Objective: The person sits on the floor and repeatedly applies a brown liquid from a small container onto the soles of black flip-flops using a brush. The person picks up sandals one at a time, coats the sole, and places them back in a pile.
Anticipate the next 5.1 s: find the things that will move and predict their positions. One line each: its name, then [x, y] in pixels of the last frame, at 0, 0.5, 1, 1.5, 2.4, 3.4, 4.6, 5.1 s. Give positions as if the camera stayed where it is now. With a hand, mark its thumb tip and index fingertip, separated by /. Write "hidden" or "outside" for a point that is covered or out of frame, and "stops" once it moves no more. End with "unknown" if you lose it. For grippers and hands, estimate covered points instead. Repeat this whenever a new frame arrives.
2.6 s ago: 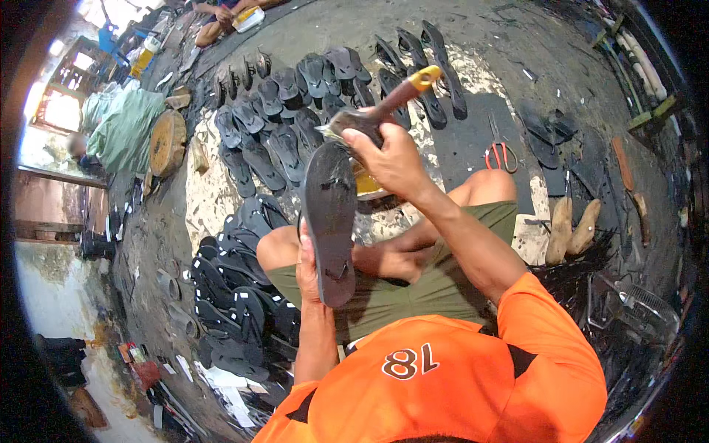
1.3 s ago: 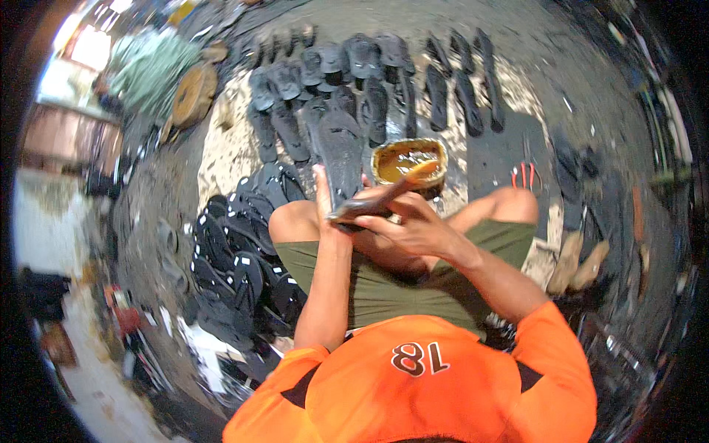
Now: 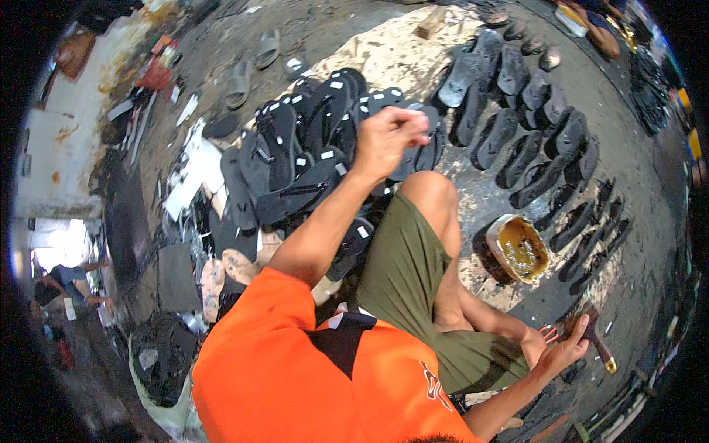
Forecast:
brush with brown and yellow handle: [593, 334] [550, 253] [543, 279] [521, 294] [507, 305] [585, 353] [549, 256] [564, 292]
black flip-flop: hidden hidden [423, 186] [497, 246] [524, 231] [507, 123] [486, 132] [486, 132]
black flip-flop: hidden hidden hidden hidden hidden hidden [318, 175] [394, 182]
left hand: [422, 119]/[420, 118] [280, 129]/[279, 121] [402, 224]/[410, 187] [478, 212]/[498, 220] [493, 191]/[516, 211] [492, 98]/[504, 108] [286, 200]/[287, 189] [388, 218]/[392, 185]
right hand: [586, 318]/[572, 329] [537, 251]/[541, 243] [545, 289]/[553, 287] [498, 281]/[519, 268] [486, 299]/[499, 281] [579, 336]/[586, 329] [535, 257]/[540, 251] [559, 300]/[566, 298]

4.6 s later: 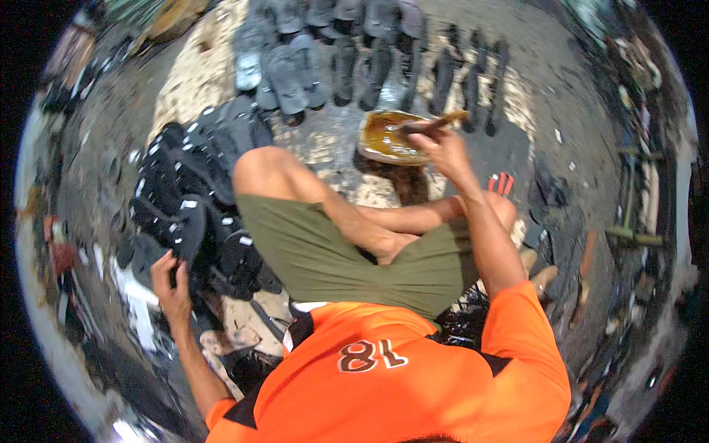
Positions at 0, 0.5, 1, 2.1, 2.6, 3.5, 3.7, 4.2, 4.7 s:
brush with brown and yellow handle: [430, 125] [475, 142] [403, 163] [392, 212] [410, 187] [520, 155] [458, 129] [456, 130] [413, 123]
black flip-flop: [188, 230] [227, 188] [330, 157] [330, 121] [348, 116] [330, 60] stops
black flip-flop: hidden hidden hidden hidden hidden hidden hidden [246, 186] [347, 179]
left hand: [183, 268]/[177, 260] [238, 219]/[221, 193] [297, 156]/[321, 136] [290, 117]/[325, 105] [322, 116]/[353, 116] [187, 252]/[173, 255] [213, 277]/[209, 275] [262, 222]/[247, 196] [314, 172]/[333, 147]
right hand: [416, 137]/[419, 128] [477, 152]/[483, 145] [366, 177]/[376, 153] [356, 231]/[366, 204] [383, 206]/[383, 187] [501, 148]/[501, 143] [437, 138]/[441, 143] [443, 142]/[445, 133] [373, 139]/[389, 116]

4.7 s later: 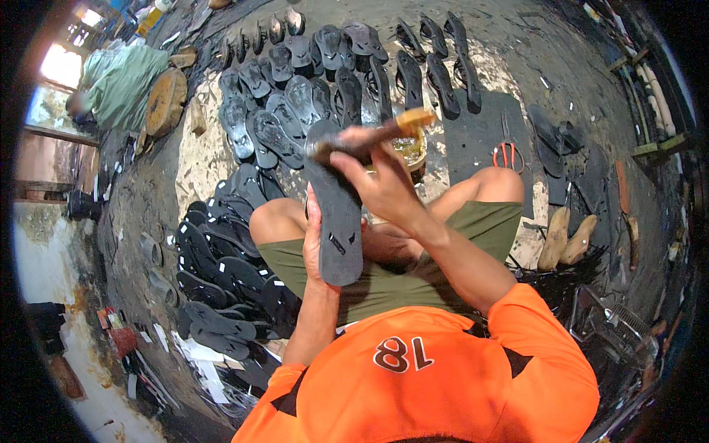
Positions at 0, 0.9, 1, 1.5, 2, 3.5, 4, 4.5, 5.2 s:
brush with brown and yellow handle: [368, 136] [390, 143] [402, 139] [406, 205] [372, 133] [401, 135] [465, 127] [345, 134] [386, 100]
black flip-flop: [335, 205] [345, 227] [352, 222] [317, 166] [350, 169] [324, 85] stops
black flip-flop: hidden hidden hidden hidden hidden hidden [259, 229] [306, 203] [322, 212]
left hand: [308, 209]/[319, 183] [354, 229]/[343, 204] [321, 218]/[338, 194] [291, 174]/[284, 147] [319, 164]/[341, 140] [232, 297]/[229, 295] [284, 263]/[260, 244] [270, 217]/[289, 189] [279, 233]/[302, 201]
right hand: [339, 164]/[346, 139] [365, 169]/[367, 145] [378, 162]/[383, 138] [370, 226]/[372, 205] [351, 159]/[356, 131] [395, 145]/[406, 139] [459, 131]/[462, 118] [316, 167]/[321, 143] [351, 132]/[356, 106]

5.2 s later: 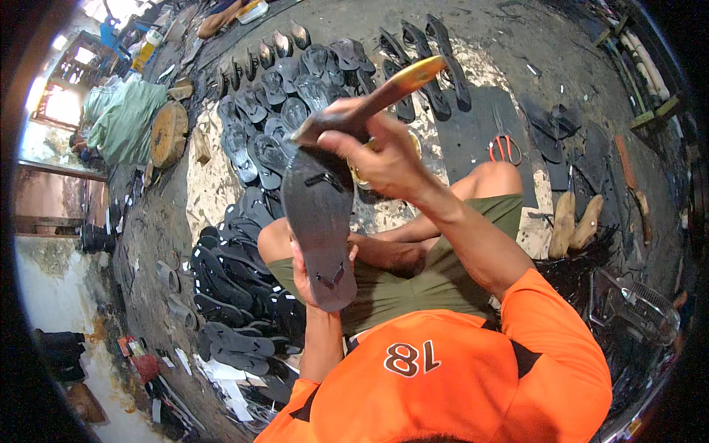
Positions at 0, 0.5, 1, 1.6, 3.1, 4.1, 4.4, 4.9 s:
brush with brown and yellow handle: [363, 111] [376, 228] [379, 223] [516, 151] [371, 154] [381, 211] [370, 209] [499, 167]
black flip-flop: [320, 224] [301, 187] [315, 171] [351, 88] stops
black flip-flop: hidden hidden hidden hidden [335, 197] [294, 174] [306, 165] [369, 141]
left hand: [282, 247]/[301, 215] [272, 197]/[274, 175] [285, 177]/[311, 159] [321, 132]/[331, 132] [303, 198]/[316, 174] [269, 192]/[269, 165] [287, 180]/[298, 154] [347, 127]/[369, 122]
right hand: [335, 145]/[337, 120] [350, 256]/[345, 231] [362, 244]/[358, 222] [488, 152]/[493, 137] [345, 173]/[349, 149] [353, 238]/[351, 215] [351, 228]/[344, 204] [465, 182]/[467, 164]

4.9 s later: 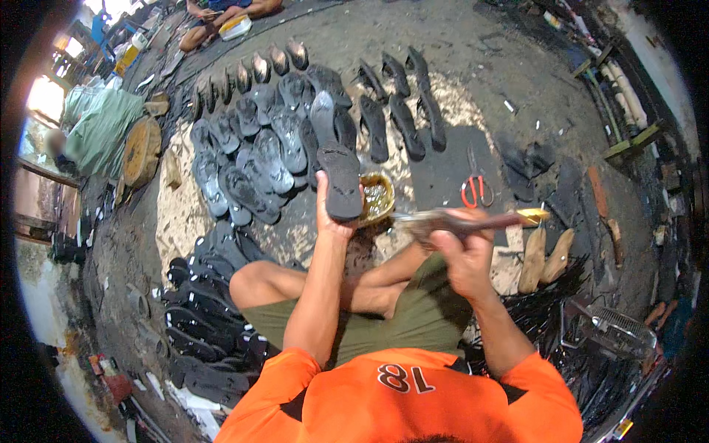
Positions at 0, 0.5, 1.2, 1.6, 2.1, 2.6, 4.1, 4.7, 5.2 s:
brush with brown and yellow handle: [471, 224] [509, 208] [394, 169] [380, 168] [364, 158] [371, 152] [373, 252] [541, 234] [416, 192]
black flip-flop: [339, 181] [350, 84] stops
black flip-flop: hidden hidden hidden [236, 297] [290, 255] [306, 261] [322, 205] [373, 71] [373, 71]
left hand: [318, 171]/[340, 166] [324, 133]/[333, 135] [191, 334]/[189, 337] [247, 314]/[226, 300] [259, 271]/[276, 255] [289, 278]/[302, 267] [288, 211]/[330, 205] [345, 115]/[351, 114] [229, 301]/[207, 296]
right hand: [437, 240]/[439, 219] [484, 209]/[490, 196] [372, 188]/[385, 181] [373, 186]/[374, 174] [330, 181]/[335, 163] [334, 182]/[339, 170] [357, 272]/[354, 248] [506, 231]/[511, 217] [391, 208]/[389, 197]

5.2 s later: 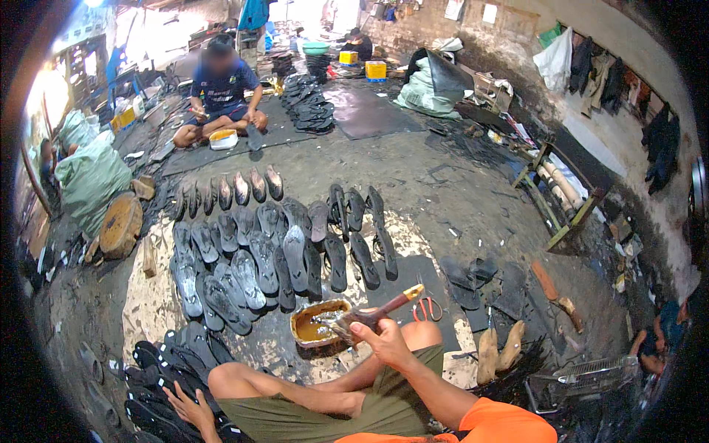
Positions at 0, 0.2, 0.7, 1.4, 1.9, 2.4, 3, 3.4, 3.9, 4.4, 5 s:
brush with brown and yellow handle: [374, 313] [365, 315] [333, 314] [394, 275] [335, 294] [324, 296] [352, 322] [320, 353] [497, 321] [482, 319] [358, 294]
black flip-flop: hidden hidden [220, 407] [234, 374] [284, 365] [270, 366] [264, 336] [271, 329] [331, 319] [360, 213] [360, 213]
left hand: [197, 397]/[175, 386] [195, 401]/[185, 397] [220, 430]/[220, 426] [217, 379]/[225, 362] [267, 371]/[272, 349] [251, 371]/[270, 351] [243, 340]/[266, 325] [247, 335]/[281, 329] [320, 308]/[333, 303] [322, 265]/[329, 270] [192, 412]/[185, 410]
right hand: [355, 326]/[353, 318] [348, 327]/[345, 320] [326, 327]/[326, 317] [367, 289]/[371, 285] [309, 316]/[314, 300] [303, 318]/[307, 297] [315, 351]/[315, 331] [301, 380]/[296, 360] [479, 323]/[485, 307] [469, 321]/[474, 309] [344, 310]/[349, 309]

